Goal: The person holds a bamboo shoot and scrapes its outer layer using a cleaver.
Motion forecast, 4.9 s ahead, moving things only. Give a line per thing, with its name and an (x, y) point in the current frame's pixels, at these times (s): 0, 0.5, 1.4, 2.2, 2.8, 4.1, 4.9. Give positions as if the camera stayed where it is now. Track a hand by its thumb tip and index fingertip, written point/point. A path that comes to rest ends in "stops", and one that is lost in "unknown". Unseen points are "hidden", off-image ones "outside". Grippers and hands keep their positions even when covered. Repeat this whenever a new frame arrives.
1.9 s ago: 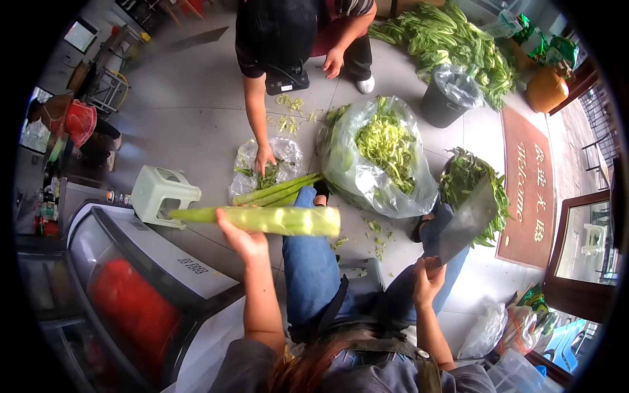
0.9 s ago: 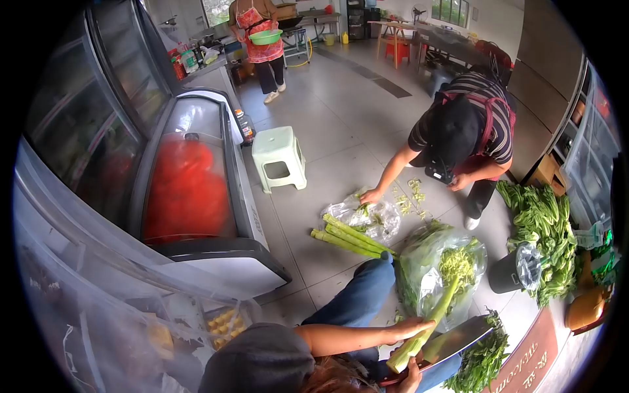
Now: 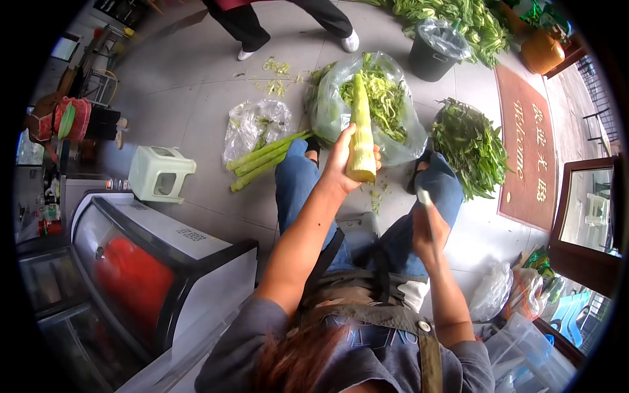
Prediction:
thick pale green tapered shoot: (362, 130) (350, 84) (345, 88) (340, 86) (343, 70) (347, 72) (351, 72)
steel cleaver: (426, 204) (353, 139) (348, 124) (354, 120) (367, 94) (346, 102) (347, 106)
left hand: (351, 123)/(371, 137) (348, 81)/(361, 93) (343, 86)/(353, 95) (341, 86)/(343, 95) (339, 70)/(351, 76) (337, 72)/(353, 85) (338, 74)/(357, 86)
right hand: (416, 209)/(423, 191) (383, 145)/(385, 111) (376, 126)/(376, 100) (380, 123)/(380, 100) (388, 100)/(388, 89) (377, 104)/(375, 87) (378, 109)/(377, 89)

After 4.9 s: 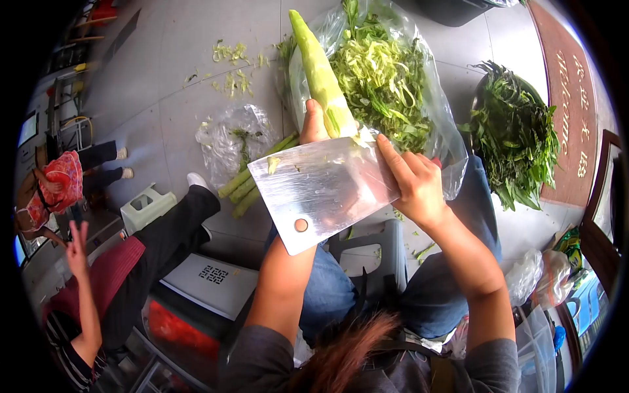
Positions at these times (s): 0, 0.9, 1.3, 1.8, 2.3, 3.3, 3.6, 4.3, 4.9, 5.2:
thick pale green tapered shoot: (323, 84) (328, 84) (329, 94) (330, 84) (337, 91) (343, 85) (346, 82) (354, 89) (347, 82) (355, 84)
steel cleaver: (326, 191) (327, 183) (333, 155) (322, 186) (320, 192) (337, 137) (332, 158) (338, 142) (327, 166) (338, 134)
left hand: (298, 100)/(342, 110) (305, 99)/(347, 112) (309, 108)/(340, 113) (304, 103)/(343, 112) (310, 103)/(351, 115) (326, 119)/(335, 112) (321, 113)/(336, 103) (334, 118)/(350, 113) (323, 117)/(342, 112) (360, 130)/(354, 115)
right hand: (388, 172)/(381, 136) (386, 164)/(381, 135) (392, 155)/(385, 128) (384, 164)/(379, 139) (382, 166)/(376, 139) (395, 148)/(393, 120) (392, 151)/(390, 126) (400, 151)/(395, 118) (392, 160)/(389, 121) (401, 151)/(396, 112)

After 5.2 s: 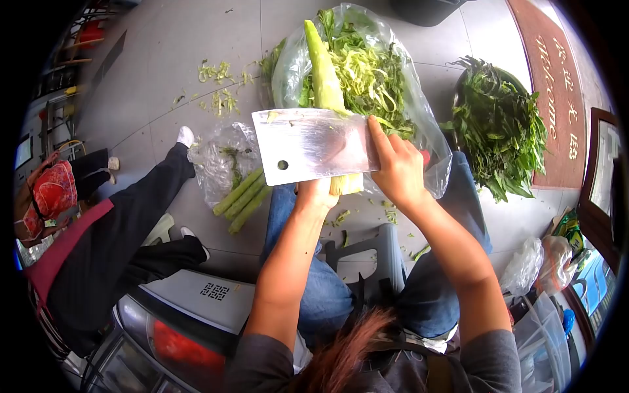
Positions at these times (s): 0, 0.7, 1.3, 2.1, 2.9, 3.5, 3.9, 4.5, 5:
thick pale green tapered shoot: (328, 96) (331, 107) (298, 94) (279, 109) (280, 108) (269, 94) (280, 106) (275, 111) (279, 114)
steel cleaver: (317, 145) (355, 81) (404, 91) (296, 219) (298, 222) (318, 134) (297, 224) (302, 194) (310, 167)
left hand: (336, 140)/(331, 125) (312, 119)/(342, 128) (279, 108)/(307, 101) (267, 115)/(282, 109) (262, 115)/(299, 113) (265, 120)/(282, 105) (263, 116)/(276, 108) (271, 119)/(267, 120) (273, 118)/(275, 111)
right hand: (380, 155)/(371, 118) (380, 134)/(379, 118) (387, 147)/(380, 118) (352, 186)/(337, 158) (353, 186)/(339, 159) (378, 153)/(364, 122) (354, 189)/(343, 160) (362, 172)/(346, 144) (365, 167)/(352, 138)

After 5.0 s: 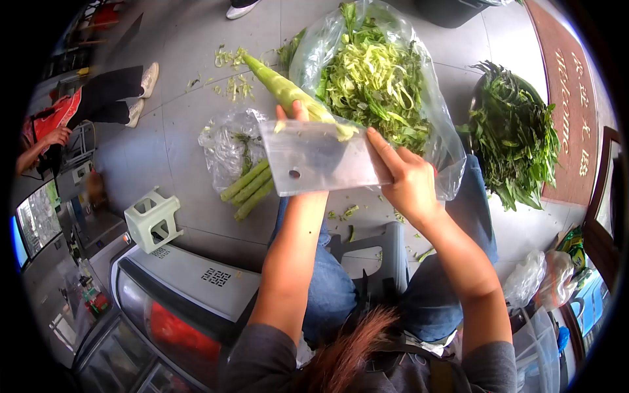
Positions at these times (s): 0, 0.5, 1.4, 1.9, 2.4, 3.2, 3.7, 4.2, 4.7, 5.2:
thick pale green tapered shoot: (298, 101) (305, 90) (348, 97) (332, 86) (299, 81) (307, 79) (305, 78) (306, 73) stops
steel cleaver: (325, 157) (316, 209) (441, 75) (472, 55) (361, 121) (306, 210) (303, 216) (303, 214) (305, 199) (311, 167)
left hand: (292, 105)/(293, 98) (295, 97)/(301, 93) (349, 108)/(336, 99) (303, 99)/(343, 97) (278, 97)/(297, 82) (284, 92)/(327, 91) (281, 92)/(320, 85) (284, 90)/(311, 74) (292, 89)/(312, 76) (291, 89)/(308, 78)
right hand: (381, 162)/(371, 131) (381, 181)/(374, 148) (380, 150)/(387, 139) (432, 113)/(439, 109) (404, 151)/(395, 119) (373, 182)/(359, 150) (372, 184)/(358, 153) (372, 181)/(357, 150) (373, 179)/(361, 147) (375, 164)/(361, 129)

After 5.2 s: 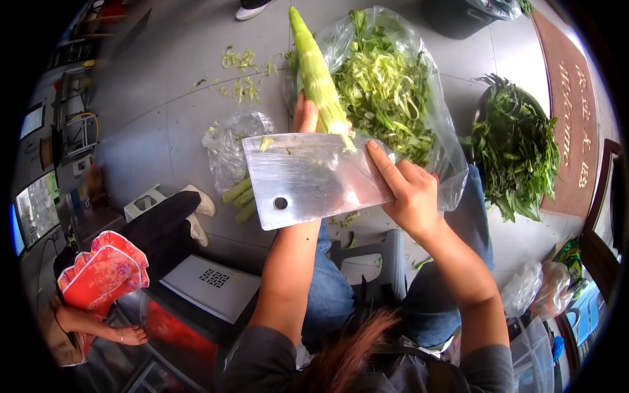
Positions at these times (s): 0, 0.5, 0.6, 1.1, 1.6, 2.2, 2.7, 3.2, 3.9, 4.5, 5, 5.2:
thick pale green tapered shoot: (319, 84) (321, 86) (322, 72) (359, 102) (343, 100) (323, 95) (325, 90) (319, 93) (316, 93) (318, 93) (316, 100) (318, 103)
steel cleaver: (319, 179) (331, 135) (343, 115) (452, 80) (445, 67) (298, 238) (304, 205) (296, 233) (304, 199) (307, 177) (295, 197) (291, 215)
left hand: (303, 100)/(319, 89) (316, 117)/(325, 106) (310, 112)/(326, 102) (349, 113)/(354, 96) (318, 106)/(355, 108) (303, 104)/(341, 105) (306, 105)/(347, 112) (304, 105)/(331, 103) (298, 105)/(340, 113) (297, 110)/(334, 114) (294, 120)/(332, 121) (297, 121)/(330, 122)
right hand: (382, 177)/(371, 144) (399, 163)/(382, 128) (394, 153)/(392, 121) (389, 146)/(395, 137) (433, 124)/(433, 134) (373, 211)/(360, 181) (376, 201)/(365, 165) (375, 212)/(358, 179) (383, 196)/(365, 160) (385, 188)/(366, 152) (365, 196)/(352, 170) (366, 199)/(353, 172)

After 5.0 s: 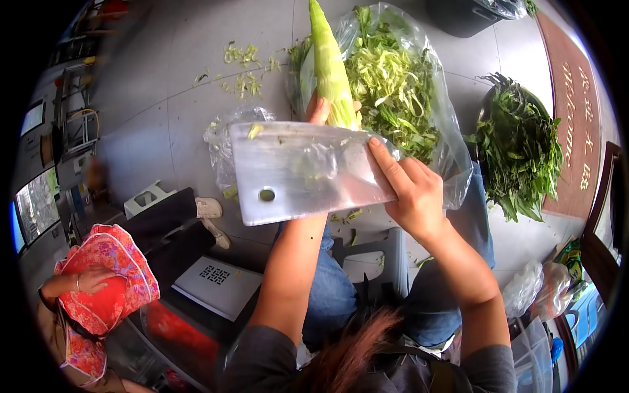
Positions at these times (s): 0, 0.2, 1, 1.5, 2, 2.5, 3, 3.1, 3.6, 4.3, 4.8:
thick pale green tapered shoot: (334, 81) (336, 84) (295, 113) (261, 124) (260, 133) (248, 134) (283, 105) (303, 98) (350, 96) (319, 97) (341, 88)
steel cleaver: (312, 171) (306, 189) (417, 122) (405, 106) (391, 91) (377, 75) (366, 60) (377, 55) (410, 48) (423, 57) (330, 190)
left hand: (312, 98)/(348, 103) (315, 99)/(346, 104) (303, 121)/(296, 103) (268, 144)/(264, 113) (248, 142)/(262, 115) (232, 153)/(259, 123) (280, 131)/(285, 106) (301, 126)/(301, 102) (339, 117)/(344, 97) (290, 114)/(329, 108) (312, 115)/(336, 94)
right hand: (383, 174)/(373, 142) (383, 176)/(373, 144) (407, 168)/(408, 161) (389, 136)/(374, 141) (372, 143)/(362, 151) (409, 124)/(398, 135) (331, 168)/(341, 145) (337, 161)/(348, 140) (384, 145)/(393, 116) (418, 140)/(444, 95) (404, 200)/(378, 152)

